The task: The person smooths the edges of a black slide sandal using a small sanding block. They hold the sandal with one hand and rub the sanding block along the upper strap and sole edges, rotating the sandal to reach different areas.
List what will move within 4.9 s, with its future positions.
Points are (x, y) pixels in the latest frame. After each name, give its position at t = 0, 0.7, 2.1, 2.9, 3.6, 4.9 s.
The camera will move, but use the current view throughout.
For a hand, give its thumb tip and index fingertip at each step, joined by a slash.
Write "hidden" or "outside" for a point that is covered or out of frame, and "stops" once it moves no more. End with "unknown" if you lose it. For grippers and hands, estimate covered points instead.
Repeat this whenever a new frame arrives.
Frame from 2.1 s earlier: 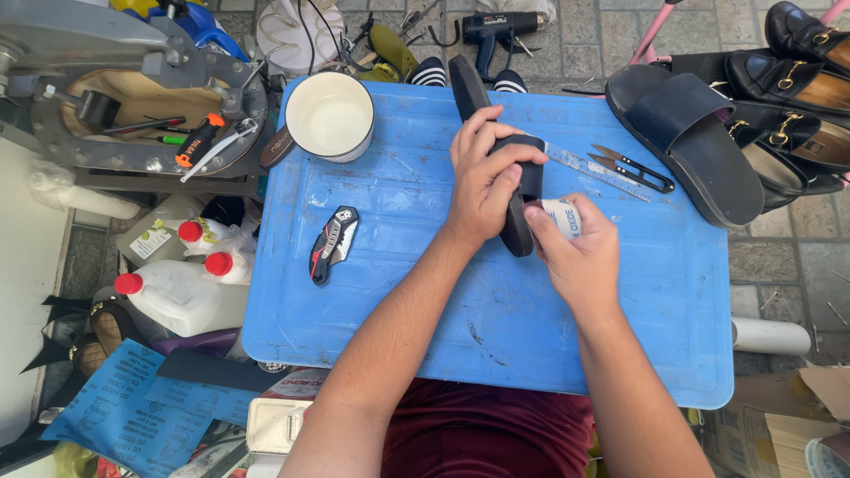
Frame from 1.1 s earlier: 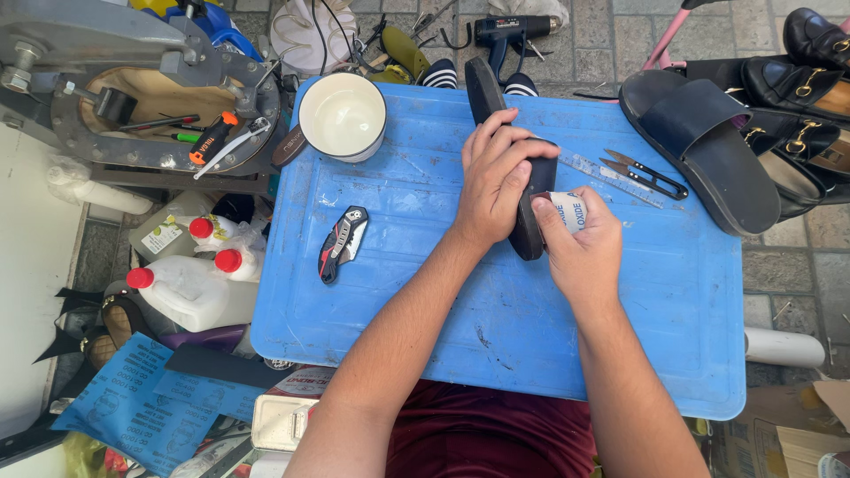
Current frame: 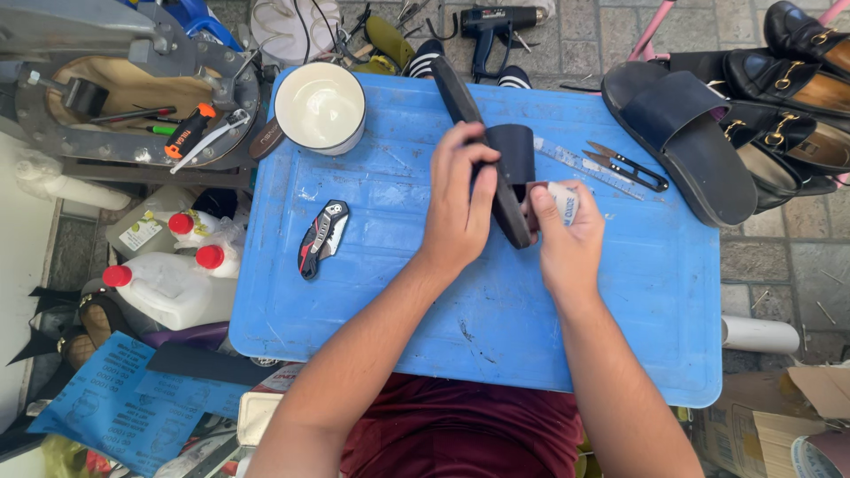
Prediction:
black slide sandal: (493, 151) (468, 113) (477, 127) (479, 122) stops
small folded sandpaper block: (558, 203) (522, 162) (513, 214) (516, 187) (515, 208) (519, 184)
left hand: (493, 175)/(492, 150) (498, 199)/(472, 137) (485, 203)/(487, 137) (481, 205)/(492, 134) (489, 205)/(490, 135) (483, 215)/(488, 137)
right hand: (541, 190)/(538, 195) (519, 154)/(510, 155) (491, 210)/(488, 207) (496, 183)/(498, 182) (494, 199)/(494, 199) (502, 187)/(500, 181)

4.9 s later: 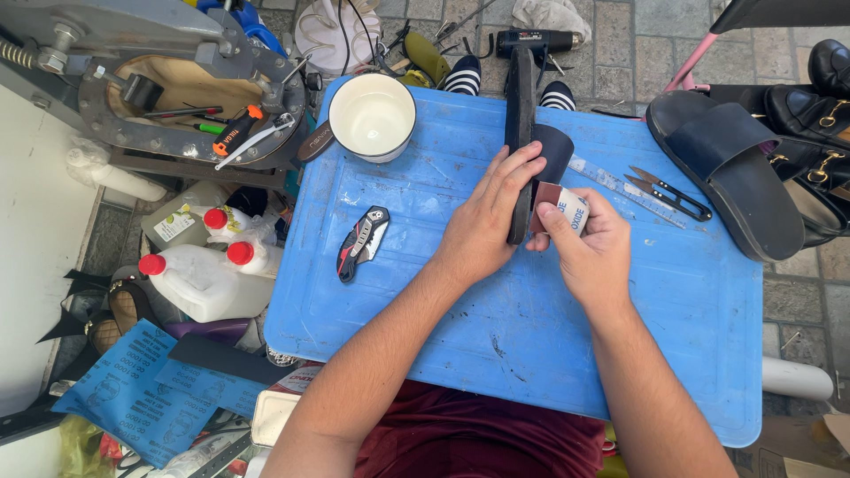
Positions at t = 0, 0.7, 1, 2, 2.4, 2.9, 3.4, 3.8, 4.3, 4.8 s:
small folded sandpaper block: (563, 207) (559, 212) (553, 232) (554, 208) (554, 213) (540, 250) (562, 186) (556, 186) (564, 199) (543, 232)
left hand: (521, 234)/(538, 159) (521, 224)/(539, 149) (526, 226)/(540, 152) (520, 223)/(539, 142) (520, 220)/(540, 141) (523, 234)/(532, 141) (512, 218)/(525, 131) (513, 220)/(523, 130) (515, 213)/(524, 129) (521, 220)/(521, 129)
right hand: (546, 208)/(544, 202) (537, 208)/(537, 210) (532, 219)/(532, 221) (533, 205)/(532, 204) (533, 211)/(537, 206) (521, 247)/(525, 242) (547, 181)/(542, 185) (533, 183)/(533, 190) (549, 199)/(541, 198) (524, 233)/(524, 221)

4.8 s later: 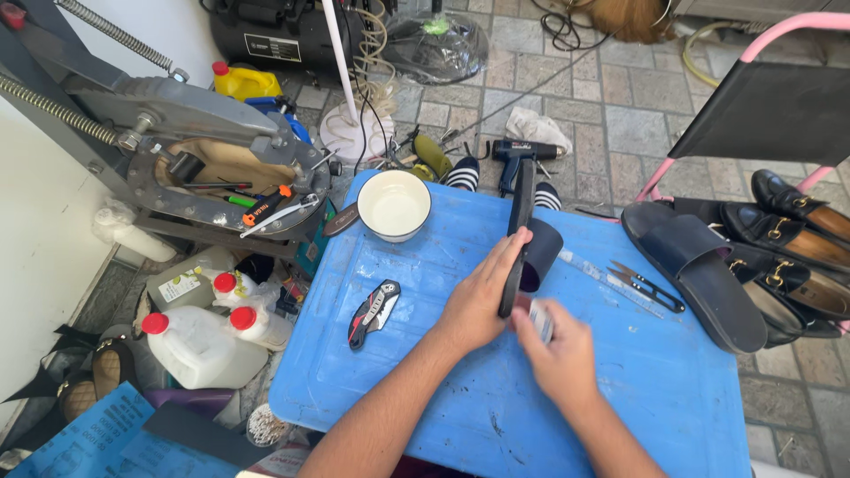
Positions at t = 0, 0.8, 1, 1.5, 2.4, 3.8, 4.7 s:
small folded sandpaper block: (537, 317) (551, 302) (549, 304) (547, 300) (549, 299) (552, 285) (570, 296)
left hand: (517, 305)/(518, 229) (532, 319)/(515, 238) (535, 319)/(515, 233) (520, 315)/(518, 243) (519, 310)/(531, 246) (524, 313)/(530, 250) (538, 324)/(490, 249)
right hand: (519, 317)/(519, 306) (538, 303)/(531, 305) (535, 300)/(529, 303) (534, 299)/(527, 302) (531, 292)/(528, 287) (537, 282)/(532, 280) (559, 300)/(567, 284)

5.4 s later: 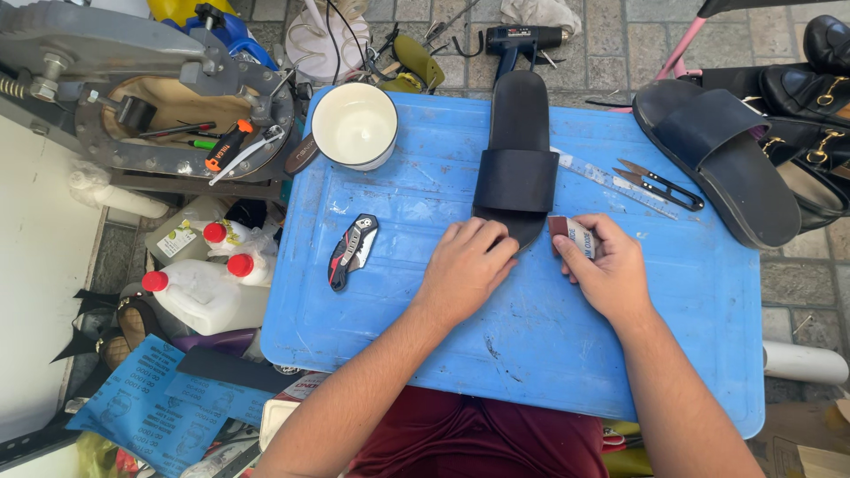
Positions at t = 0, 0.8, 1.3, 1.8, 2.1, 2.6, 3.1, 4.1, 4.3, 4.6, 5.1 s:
black slide sandal: (517, 165) (517, 192) (509, 210) (509, 209) (504, 213) stops
small folded sandpaper block: (574, 235) (613, 220) (611, 222) (606, 215) (610, 237) (589, 202) (602, 218) (588, 200) (608, 223) (606, 214) (616, 241)
left hand: (515, 266)/(513, 249) (560, 206)/(520, 177) (511, 270)/(534, 154) (517, 266)/(536, 157) (519, 271)/(528, 159) (524, 276)/(526, 168) stops
right hand: (558, 240)/(561, 229) (600, 217)/(603, 217) (598, 221)/(599, 213) (595, 215)/(594, 205) (601, 238)/(601, 231) (581, 206)/(580, 196) (594, 217)/(598, 212) (583, 202)/(586, 197) (599, 222)/(602, 213) (598, 213)/(600, 205) (604, 240)/(605, 234)

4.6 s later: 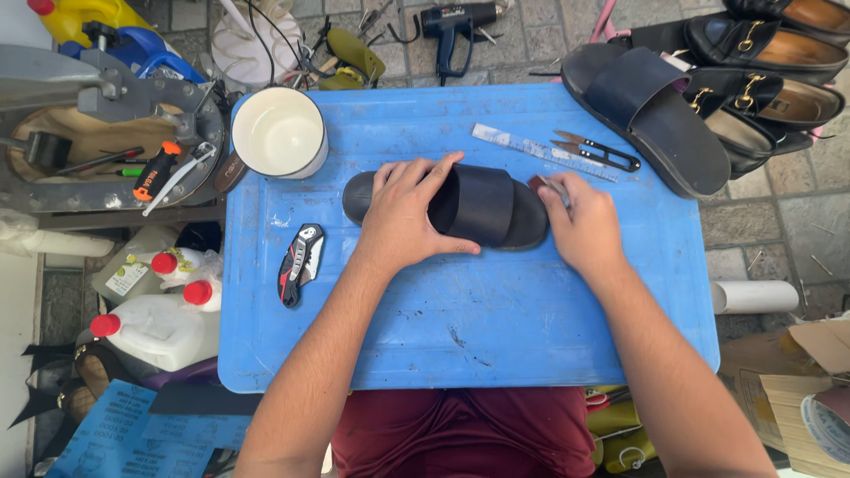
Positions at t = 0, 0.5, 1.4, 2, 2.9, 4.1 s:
black slide sandal: (449, 206) (447, 209) (456, 215) (456, 217) (456, 216) (461, 222)
small folded sandpaper block: (550, 189) (564, 214) (560, 189) (568, 200) (554, 174) (564, 177)
left hand: (475, 260)/(460, 155) (477, 262)/(457, 156) (494, 263)/(449, 166) (486, 263)/(450, 167) (485, 261)/(450, 167) (493, 261)/(445, 170)
right hand: (542, 189)/(544, 181) (551, 215)/(553, 209) (553, 188)/(558, 182) (559, 202)/(561, 195) (549, 179)/(553, 171) (558, 177)/(560, 173)

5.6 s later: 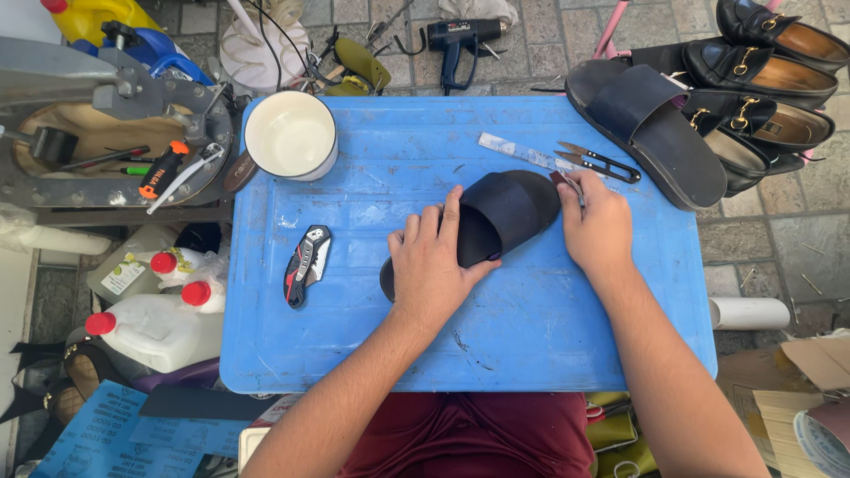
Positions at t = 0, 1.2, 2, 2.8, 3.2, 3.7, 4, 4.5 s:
black slide sandal: (473, 230) (473, 230) (474, 228) (491, 166) (450, 154) (442, 150) (440, 149) (452, 157)
small folded sandpaper block: (567, 183) (567, 207) (582, 172) (562, 197) (511, 205) (498, 206) (499, 215) (531, 213)
left hand: (498, 270)/(455, 189) (500, 266)/(454, 187) (501, 264)/(447, 183) (485, 141)/(483, 126) (437, 120)/(441, 125) (434, 125)/(444, 126) (426, 125)/(437, 129) (445, 150)/(430, 144)
right hand: (563, 186)/(566, 181) (558, 203)/(567, 207) (570, 164)/(574, 176) (560, 196)/(540, 186) (506, 204)/(484, 193) (493, 205)/(482, 203) (490, 215)/(489, 215) (516, 214)/(525, 198)

